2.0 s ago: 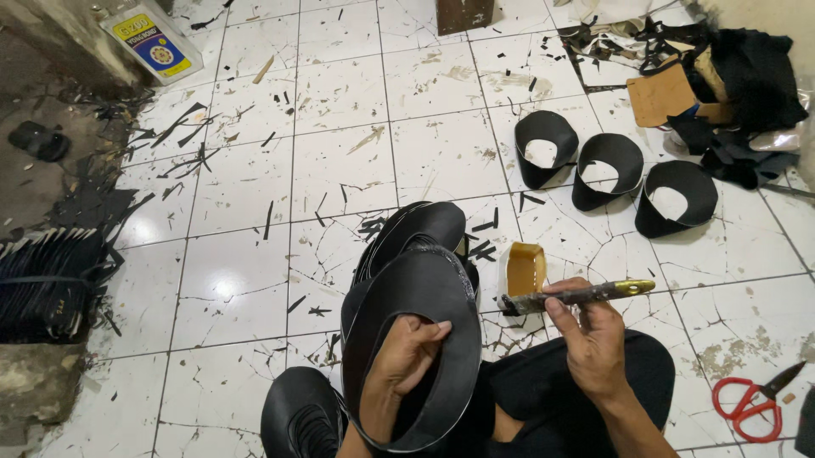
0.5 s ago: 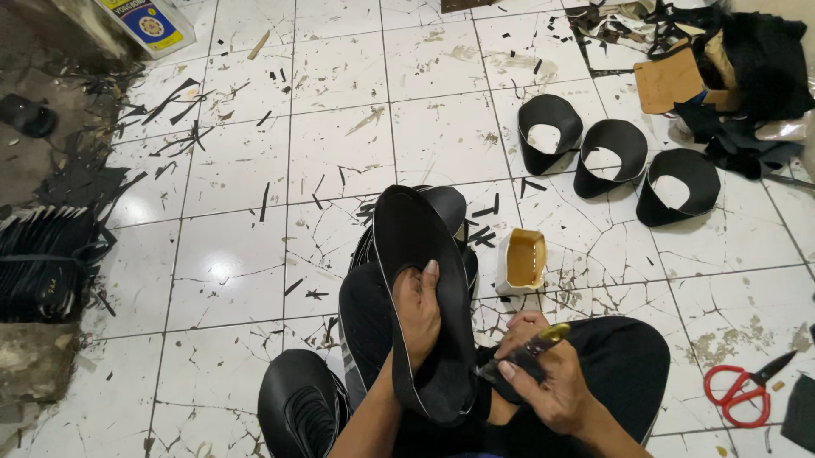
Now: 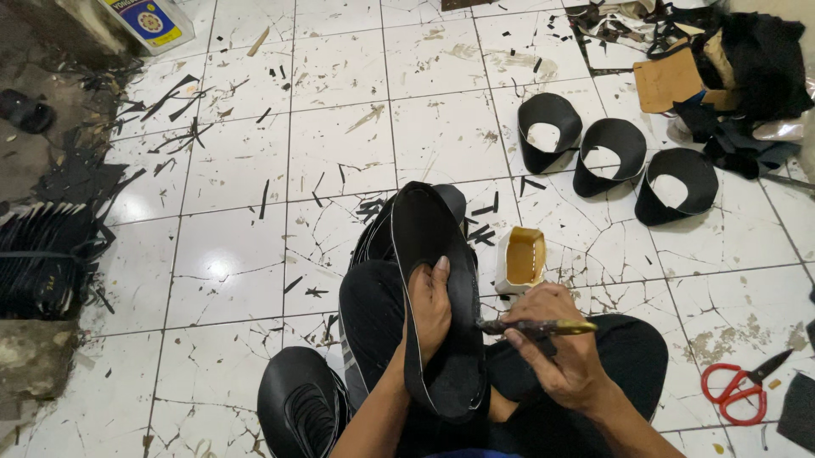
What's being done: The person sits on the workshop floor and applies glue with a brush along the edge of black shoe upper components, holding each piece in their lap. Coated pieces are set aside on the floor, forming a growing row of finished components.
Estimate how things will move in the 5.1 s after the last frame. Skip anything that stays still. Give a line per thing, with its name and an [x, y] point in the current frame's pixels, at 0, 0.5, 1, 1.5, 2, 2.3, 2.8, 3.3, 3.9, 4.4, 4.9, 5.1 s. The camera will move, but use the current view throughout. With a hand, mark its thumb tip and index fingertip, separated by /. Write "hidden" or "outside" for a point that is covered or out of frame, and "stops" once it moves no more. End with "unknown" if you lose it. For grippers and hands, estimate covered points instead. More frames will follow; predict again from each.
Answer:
glue brush with yellow handle: [535, 327] [547, 267] [534, 332] [525, 292] [550, 150] [524, 101] [512, 123] [569, 246] [655, 278] [587, 269] [555, 265] [560, 254]
black shoe upper: [437, 303] [449, 322] [423, 293] [417, 260] [491, 137] [489, 107] [486, 125] stops
black shoe upper: [450, 204] [450, 204] [450, 204] [450, 204] [438, 171] [420, 166] [419, 160] [515, 189] [644, 290] [567, 324] [531, 340] [493, 337]
left hand: [442, 258]/[445, 283] [470, 286]/[465, 307] [434, 251]/[437, 282] [425, 230]/[427, 233] [433, 235]/[424, 215] [449, 255]/[436, 242] [442, 242]/[435, 245] [420, 233]/[433, 237] [516, 330]/[505, 310] [488, 293]/[493, 281] [518, 300]/[493, 270] [507, 314]/[505, 270]
right hand: [511, 337]/[508, 326] [520, 276]/[520, 268] [515, 341]/[510, 332] [470, 347]/[539, 265] [495, 171]/[573, 119] [484, 109]/[555, 57] [469, 139]/[534, 91] [531, 260]/[586, 226] [575, 302]/[675, 251] [548, 294]/[585, 245] [518, 306]/[564, 239] [534, 298]/[568, 232]

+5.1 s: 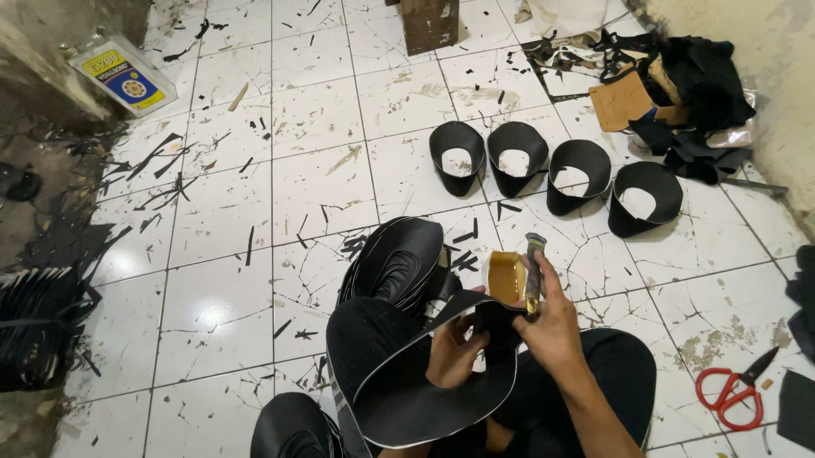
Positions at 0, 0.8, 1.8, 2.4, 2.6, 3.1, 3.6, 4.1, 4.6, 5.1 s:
glue brush with yellow handle: [534, 276] [514, 284] [483, 332] [481, 317] [483, 322] [485, 320] [483, 315] [492, 325] [498, 280] [518, 274]
black shoe upper: [436, 371] [396, 338] [424, 333] [442, 327] [432, 324] [382, 329] [400, 339] [453, 338] [465, 349] [449, 330]
left hand: [490, 340]/[483, 297] [440, 330]/[440, 301] [456, 318]/[460, 281] [441, 314]/[432, 279] [440, 313]/[434, 276] [433, 306]/[438, 273] [442, 309]/[431, 268] [441, 309]/[421, 270] [453, 306]/[421, 286] [464, 315]/[452, 301]
right hand: [514, 321]/[539, 254] [501, 287]/[504, 278] [482, 329]/[466, 310] [480, 331]/[471, 316] [472, 342]/[462, 325] [463, 335]/[457, 314] [462, 323]/[460, 308] [491, 351]/[481, 334] [466, 332]/[497, 252] [509, 288]/[510, 267]

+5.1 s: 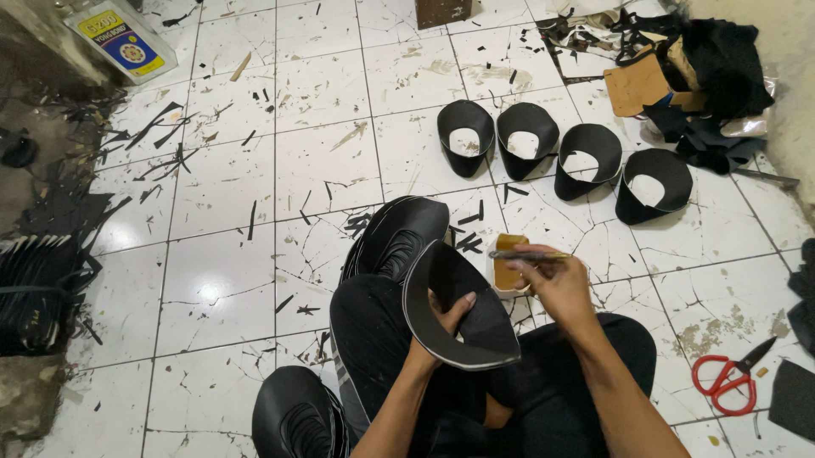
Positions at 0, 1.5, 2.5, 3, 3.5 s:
glue brush with yellow handle: [527, 256] [549, 282] [522, 307] [521, 262] [531, 272]
black shoe upper: [456, 309] [412, 274] [467, 358] [428, 330] [396, 367]
left hand: [472, 295]/[460, 280] [458, 297]/[469, 305] [440, 293]/[445, 278] [448, 304]/[428, 300] [426, 295]/[433, 291]
right hand: [517, 269]/[519, 249] [520, 294]/[519, 280] [508, 322]/[509, 311] [511, 269]/[516, 261] [522, 282]/[534, 283]

